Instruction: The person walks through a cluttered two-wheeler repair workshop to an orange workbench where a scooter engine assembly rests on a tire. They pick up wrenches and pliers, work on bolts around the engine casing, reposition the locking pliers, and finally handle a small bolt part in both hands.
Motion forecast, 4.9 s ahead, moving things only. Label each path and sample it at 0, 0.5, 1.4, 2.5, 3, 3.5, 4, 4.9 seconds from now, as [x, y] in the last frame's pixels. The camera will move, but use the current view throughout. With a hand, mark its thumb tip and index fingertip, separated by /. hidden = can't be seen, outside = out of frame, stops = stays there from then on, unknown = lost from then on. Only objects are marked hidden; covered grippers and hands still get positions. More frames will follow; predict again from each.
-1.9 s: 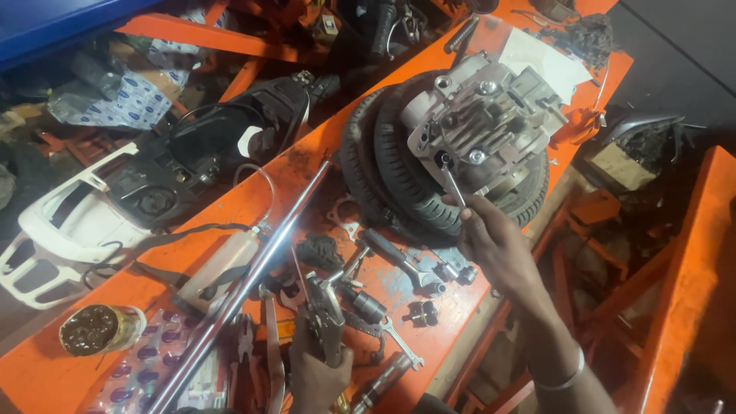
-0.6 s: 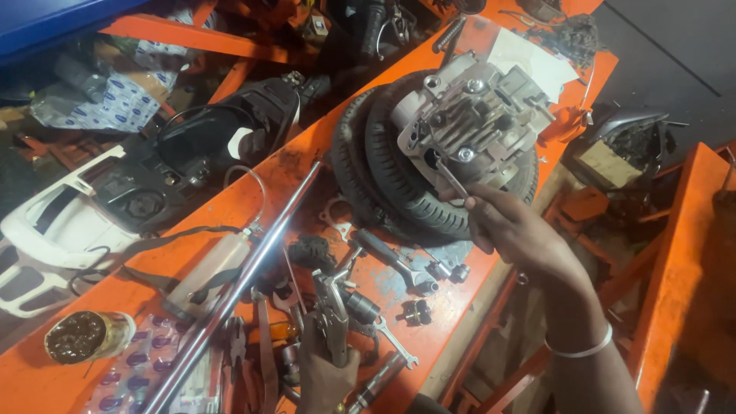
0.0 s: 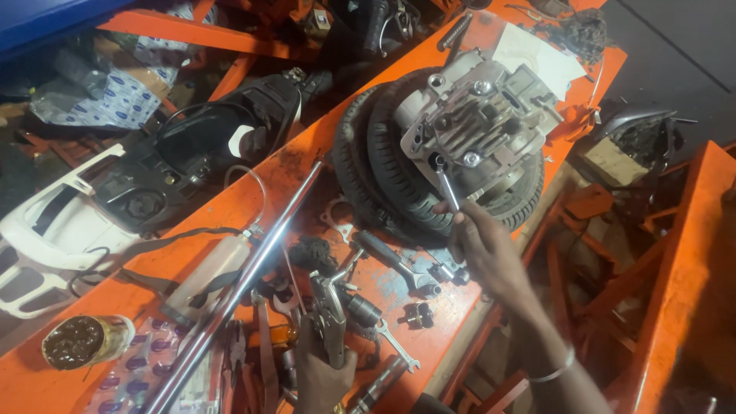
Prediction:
small steel ring spanner: [447, 187] [425, 186] [437, 194] [378, 269] [411, 357] stops
locking pliers: [329, 317] [337, 320] [333, 324] [322, 339] [346, 348] [324, 340] [351, 388] [351, 388]
short dark metal tool: hidden hidden hidden hidden hidden [373, 281] [417, 260] hidden
left hand: [345, 347]/[330, 319] [352, 352]/[331, 322] [347, 352]/[330, 322] [345, 374]/[333, 337] [363, 392]/[360, 354] [344, 339]/[324, 315] [411, 187]/[402, 162] [379, 164]/[387, 185]
right hand: [461, 212]/[439, 212] [408, 209]/[396, 205] [432, 222]/[422, 226] [405, 287]/[399, 283] [361, 294]/[356, 277] [384, 279]/[379, 271] [430, 251]/[423, 236] [412, 192]/[404, 171]

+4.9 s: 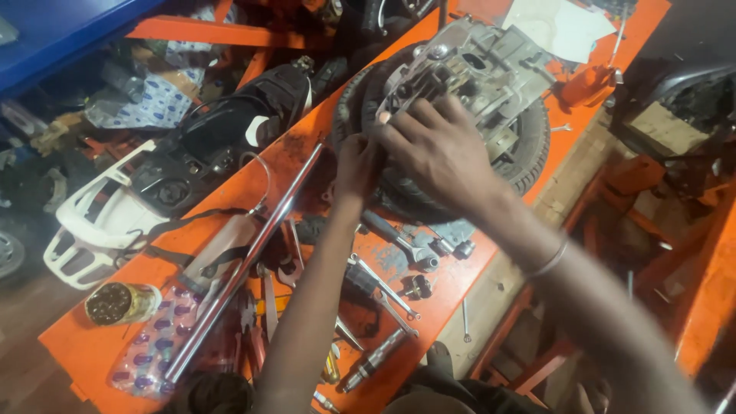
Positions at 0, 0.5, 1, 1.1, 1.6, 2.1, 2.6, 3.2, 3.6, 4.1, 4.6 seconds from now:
left hand: [377, 129]/[388, 150] [388, 146]/[387, 134] [389, 168]/[364, 155] [391, 166]/[370, 153] [387, 159]/[385, 155] [394, 159]/[389, 150] [393, 159]/[393, 149] [396, 161]/[393, 146] [398, 162]/[394, 156] [408, 154]/[395, 138] [405, 150]/[395, 141]
right hand: [394, 148]/[382, 127] [377, 156]/[376, 149] [376, 177]/[378, 165] [372, 171]/[375, 156] [376, 158]/[380, 143] [392, 163]/[391, 151] [392, 165]/[384, 146] [397, 156]/[393, 143] [391, 162]/[384, 143] [395, 156]/[380, 136] [399, 155]/[387, 135]

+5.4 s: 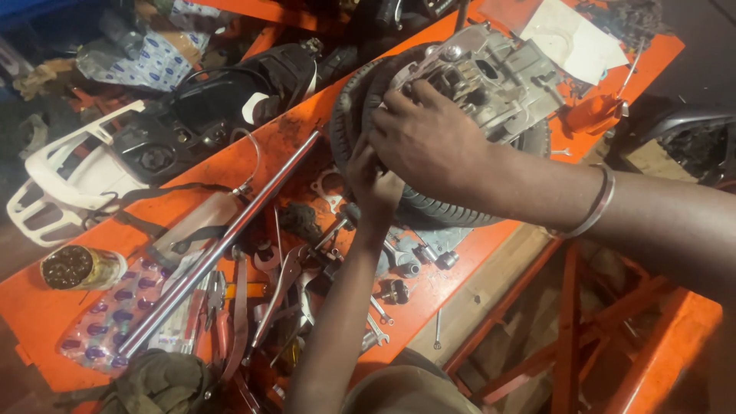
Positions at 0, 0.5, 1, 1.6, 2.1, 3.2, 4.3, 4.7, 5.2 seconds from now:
left hand: [403, 153]/[394, 144] [400, 152]/[391, 141] [403, 156]/[390, 142] [404, 152]/[389, 138] [404, 151]/[387, 136] [403, 161]/[399, 146] [408, 161]/[395, 146] [408, 164]/[404, 150] [418, 158]/[401, 144]
right hand: [398, 157]/[389, 137] [397, 156]/[389, 134] [398, 156]/[383, 130] [390, 165]/[384, 145] [396, 169]/[391, 146] [400, 157]/[396, 135] [409, 174]/[383, 148] [419, 179]/[404, 151] [431, 177]/[416, 157]

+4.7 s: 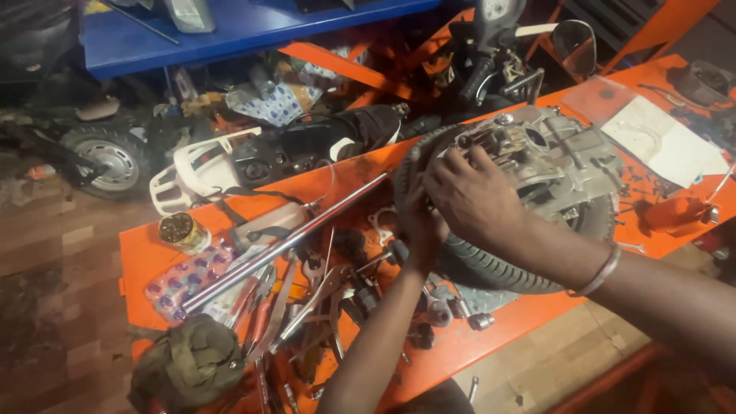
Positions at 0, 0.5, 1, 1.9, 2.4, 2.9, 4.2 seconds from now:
left hand: [444, 193]/[442, 180] [452, 188]/[439, 174] [439, 188]/[439, 175] [439, 178]/[430, 165] [433, 179]/[423, 164] [437, 183]/[428, 167] [441, 174]/[436, 163]
right hand: [444, 198]/[435, 173] [455, 198]/[445, 180] [453, 187]/[437, 172] [427, 183]/[417, 158] [422, 181]/[412, 154] [433, 180]/[424, 164] [563, 278]/[545, 266]

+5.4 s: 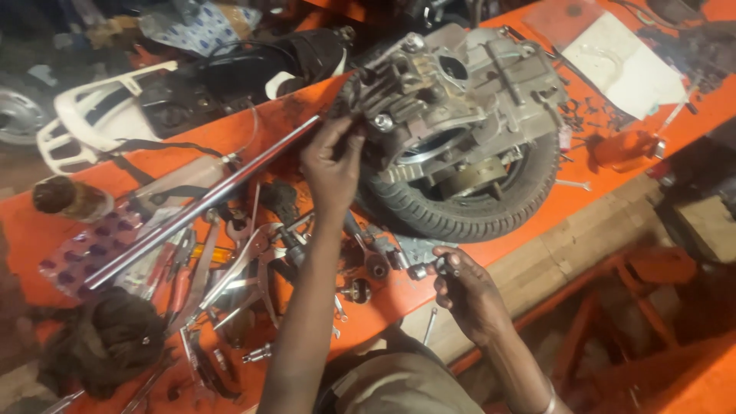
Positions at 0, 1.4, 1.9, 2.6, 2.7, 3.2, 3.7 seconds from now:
small bolt with chrome nut: hidden [390, 243] [410, 284] [425, 283] [423, 276] [415, 265] [408, 263]
short dark metal tool: [444, 266] [420, 244] [431, 249] [451, 259] [455, 260] [426, 229] [423, 233]
left hand: [362, 129]/[358, 117] [385, 252]/[383, 231] [402, 294]/[400, 274] [421, 302]/[413, 277] [414, 295]/[407, 275] [397, 274]/[394, 266] [393, 273]/[390, 258]
right hand: [455, 256]/[437, 253] [442, 258]/[433, 249] [424, 282]/[423, 273] [439, 285]/[438, 269] [441, 274]/[434, 256] [430, 245]/[434, 216] [420, 253]/[436, 227]

